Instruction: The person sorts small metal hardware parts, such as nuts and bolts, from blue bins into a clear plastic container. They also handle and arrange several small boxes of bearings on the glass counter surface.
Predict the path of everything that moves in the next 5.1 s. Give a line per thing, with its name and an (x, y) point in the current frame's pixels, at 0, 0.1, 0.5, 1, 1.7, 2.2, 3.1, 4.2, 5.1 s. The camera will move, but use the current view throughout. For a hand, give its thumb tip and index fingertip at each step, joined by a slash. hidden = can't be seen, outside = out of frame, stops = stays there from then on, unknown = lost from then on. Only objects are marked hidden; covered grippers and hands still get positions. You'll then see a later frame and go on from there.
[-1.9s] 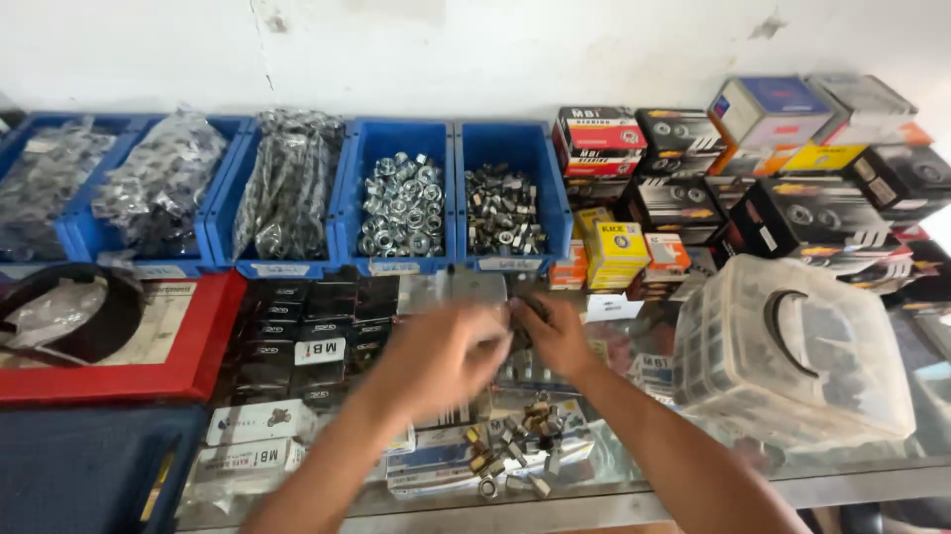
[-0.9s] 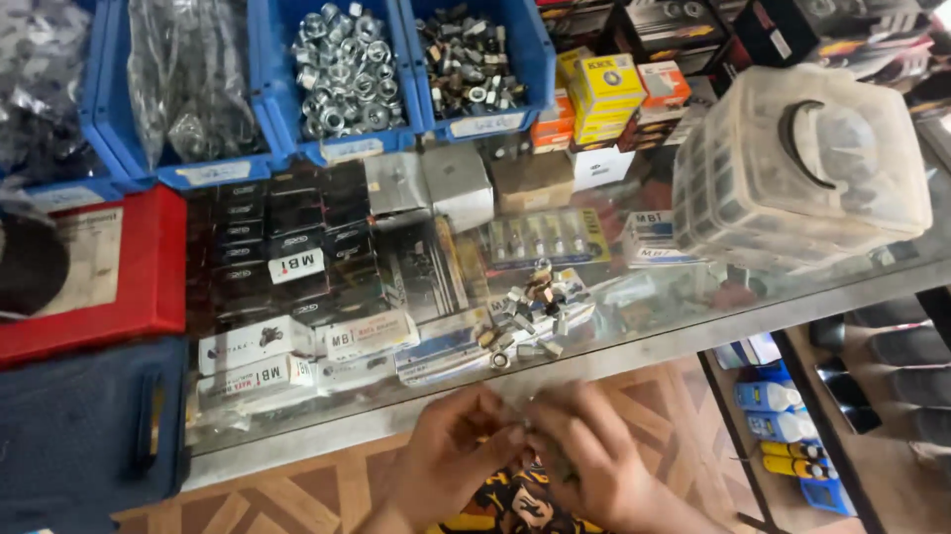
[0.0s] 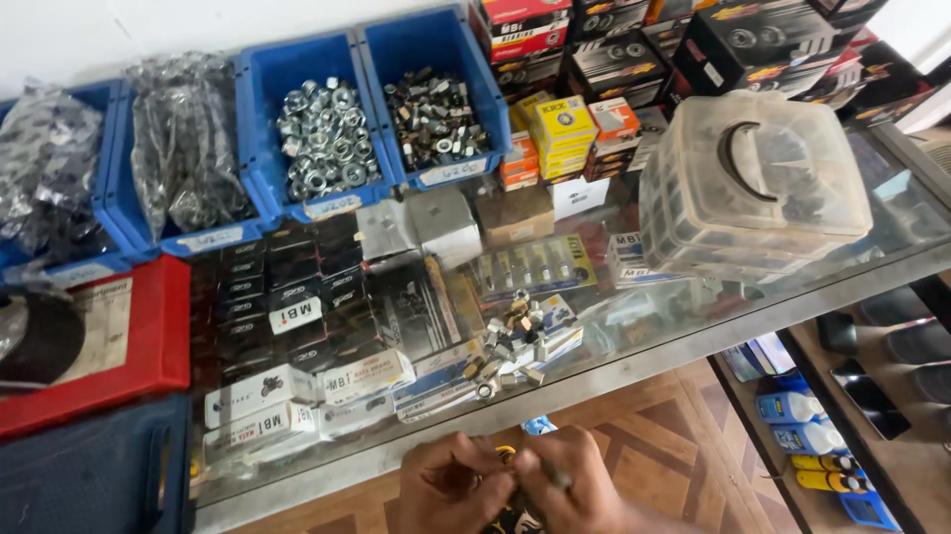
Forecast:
dark gray cleaning rag: (553, 475) (553, 457) (656, 368) (645, 324) (653, 322) (534, 462) (528, 451) (575, 378) (632, 305)
small metal nut: hidden hidden hidden hidden hidden (517, 435) hidden (497, 402) hidden
left hand: (503, 489)/(491, 483) (515, 478)/(505, 473) (505, 338)/(502, 335) (530, 232)/(516, 221) (495, 331)/(492, 322) (523, 460)/(515, 446) (514, 426)/(516, 447) (494, 411)/(507, 412) (482, 372)/(484, 335)
right hand: (514, 463)/(528, 493) (530, 453)/(533, 437) (635, 348)/(630, 352) (623, 314)/(633, 300) (638, 341)/(663, 281) (531, 485)/(521, 437) (510, 449)/(527, 429) (561, 380)/(546, 381) (609, 298)/(627, 314)

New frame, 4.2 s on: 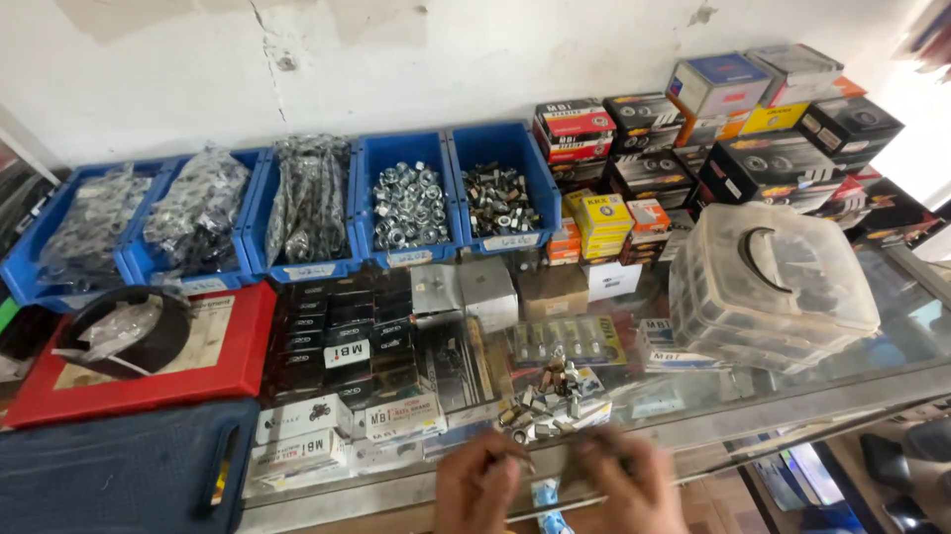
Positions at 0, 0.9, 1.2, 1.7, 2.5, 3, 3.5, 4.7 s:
dark gray cleaning rag: (597, 454) (654, 393) (642, 389) (640, 385) (490, 464) (519, 501) (747, 438) (505, 517)
left hand: (520, 470)/(532, 473) (511, 432)/(516, 400) (521, 449)/(518, 414) (519, 437)/(505, 415) (494, 461)/(498, 476) (507, 485)/(500, 496) (510, 325)/(507, 317) outside/(486, 470)
right hand: (585, 454)/(569, 455) (632, 384)/(649, 401) (620, 379)/(634, 388) (621, 377)/(634, 382) (511, 474)/(488, 428) (521, 511)/(516, 474) (710, 412)/(716, 430) (518, 522)/(504, 492)

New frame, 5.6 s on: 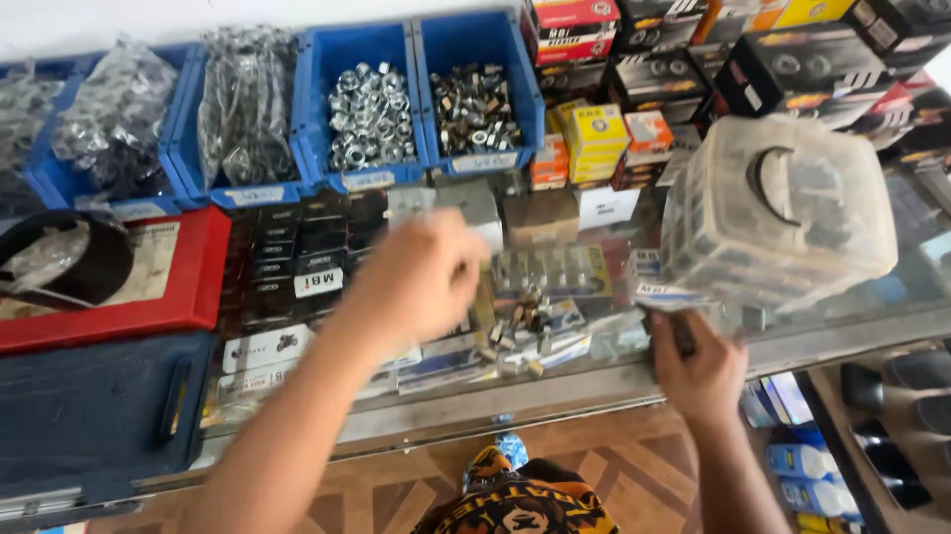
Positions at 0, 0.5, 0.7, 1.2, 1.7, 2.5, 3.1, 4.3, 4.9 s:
dark gray cleaning rag: (676, 332) (677, 333) (675, 336) (640, 271) (567, 241) (573, 251) (556, 256) (550, 259) (545, 252)
small dark threaded adapter: hidden hidden hidden (545, 301) (522, 243) (535, 242) (535, 248) stops
left hand: (466, 264)/(471, 276) (527, 260)/(550, 262) (524, 298)/(537, 292) (546, 312)/(549, 293) (529, 259)/(518, 233) (524, 235)/(534, 233) (520, 234)/(524, 272) (532, 238)/(526, 272) (525, 238)/(521, 275)
right hand: (658, 317)/(665, 334) (663, 319)/(661, 323) (655, 325)/(655, 328) (629, 263)/(610, 257) (547, 250)/(542, 257) (549, 254)/(544, 259) (547, 253)/(541, 246) stops

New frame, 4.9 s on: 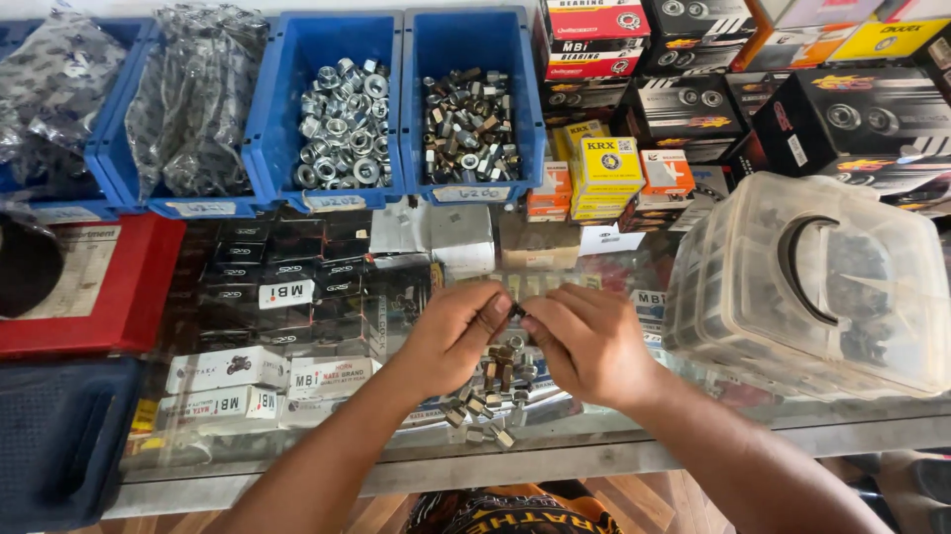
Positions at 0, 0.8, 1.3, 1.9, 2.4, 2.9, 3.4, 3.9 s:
dark gray cleaning rag: (528, 317) (543, 353) (544, 354) (543, 355) (583, 264) (547, 279) (532, 314) (574, 287)
small dark threaded adapter: (516, 310) (518, 306) (519, 312) (417, 176) hidden hidden hidden hidden
left hand: (505, 295)/(497, 337) (512, 298)/(515, 310) (511, 306)/(526, 308) (423, 181)/(403, 225) (473, 335)/(490, 312) (505, 359)/(498, 321) (516, 299)/(523, 307) (550, 341)/(544, 330)
right hand: (530, 313)/(520, 311) (531, 308)/(527, 338) (536, 319)/(535, 344) (518, 344)/(531, 353) (566, 278)/(569, 241) (530, 335)/(528, 275) (532, 341)/(524, 274) (558, 284)/(558, 274)

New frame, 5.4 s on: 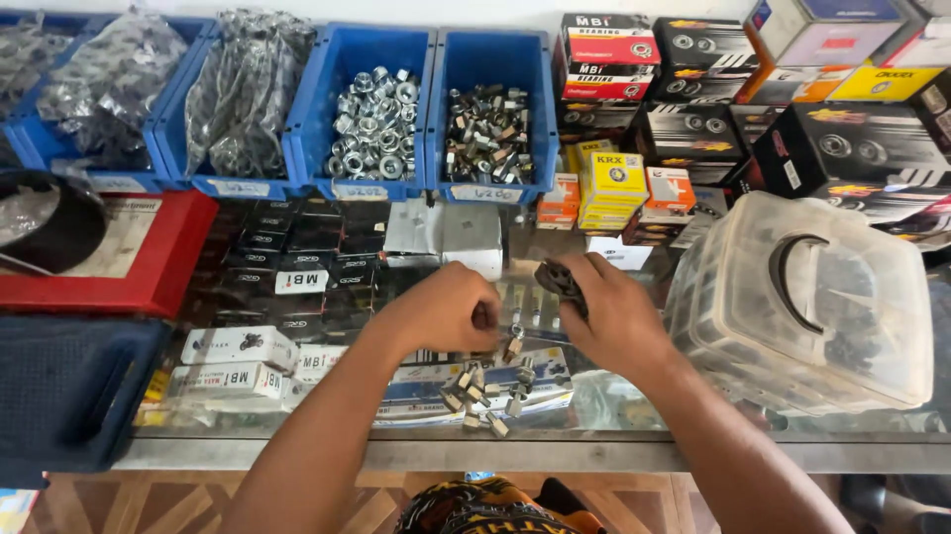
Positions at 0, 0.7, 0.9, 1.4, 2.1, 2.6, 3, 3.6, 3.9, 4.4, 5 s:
dark gray cleaning rag: (562, 283) (558, 323) (577, 285) (543, 316) (554, 290) (560, 321) (549, 312) (521, 312) (537, 292) (536, 292) (517, 319)
metal hex adapter bolt: hidden hidden hidden hidden hidden hidden hidden hidden hidden (494, 329) (511, 310)
left hand: (492, 341)/(485, 337) (532, 323)/(531, 309) (525, 321)/(526, 299) (423, 212)/(425, 207) (530, 313)/(525, 306) (536, 321)/(532, 280) (394, 202)/(364, 175) (475, 356)/(482, 339) (493, 350)/(501, 333) (490, 340)/(489, 327) (506, 315)/(506, 323)
right hand: (566, 302)/(557, 255) (538, 327)/(537, 311) (561, 288)/(558, 256) (541, 336)/(526, 300) (565, 316)/(547, 260) (563, 335)/(552, 303) (537, 315)/(532, 299) (525, 343)/(516, 285) (535, 303)/(529, 270) (532, 307)/(526, 275) (502, 336)/(508, 307)

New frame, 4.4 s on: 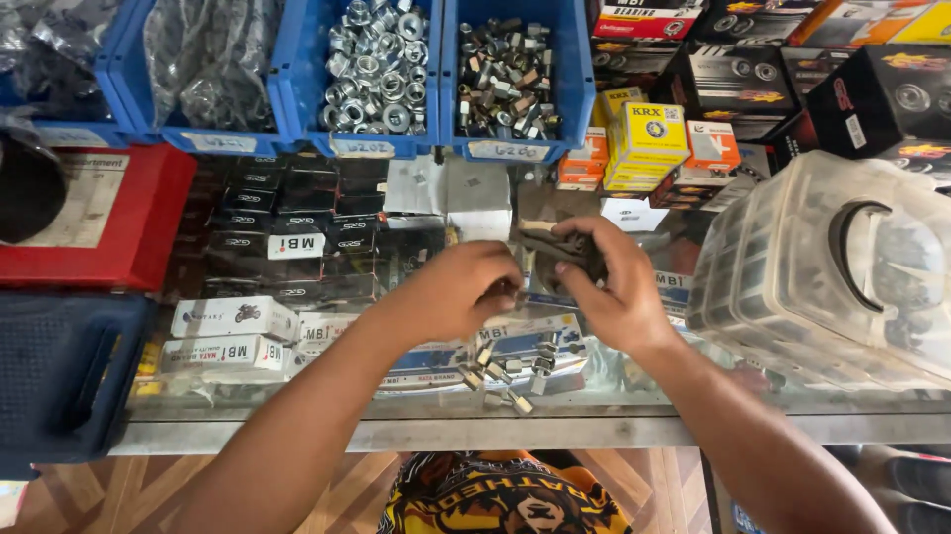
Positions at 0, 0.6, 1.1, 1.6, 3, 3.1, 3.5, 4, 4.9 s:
dark gray cleaning rag: (565, 255) (547, 287) (552, 291) (547, 279) (572, 265) (568, 269) (549, 266) (602, 221) (563, 242)
metal hex adapter bolt: (516, 295) (535, 276) (537, 273) (502, 17) hidden hidden hidden hidden hidden
metal hex adapter bolt: hidden hidden hidden hidden (539, 262) (531, 269) (493, 196) hidden hidden
left hand: (512, 308)/(509, 293) (530, 281)/(529, 290) (535, 286)/(524, 291) (493, 29)/outside (538, 270)/(540, 265) (533, 274)/(528, 266) (508, 207)/(490, 192) (528, 277)/(528, 265) (545, 258)/(549, 242)
right hand: (559, 272)/(554, 236) (530, 306)/(535, 273) (560, 253)/(546, 286) (548, 258)/(538, 267) (550, 271)/(551, 252) (535, 286)/(537, 252) (551, 293)/(553, 221) (581, 237)/(614, 191) (564, 266)/(558, 211)

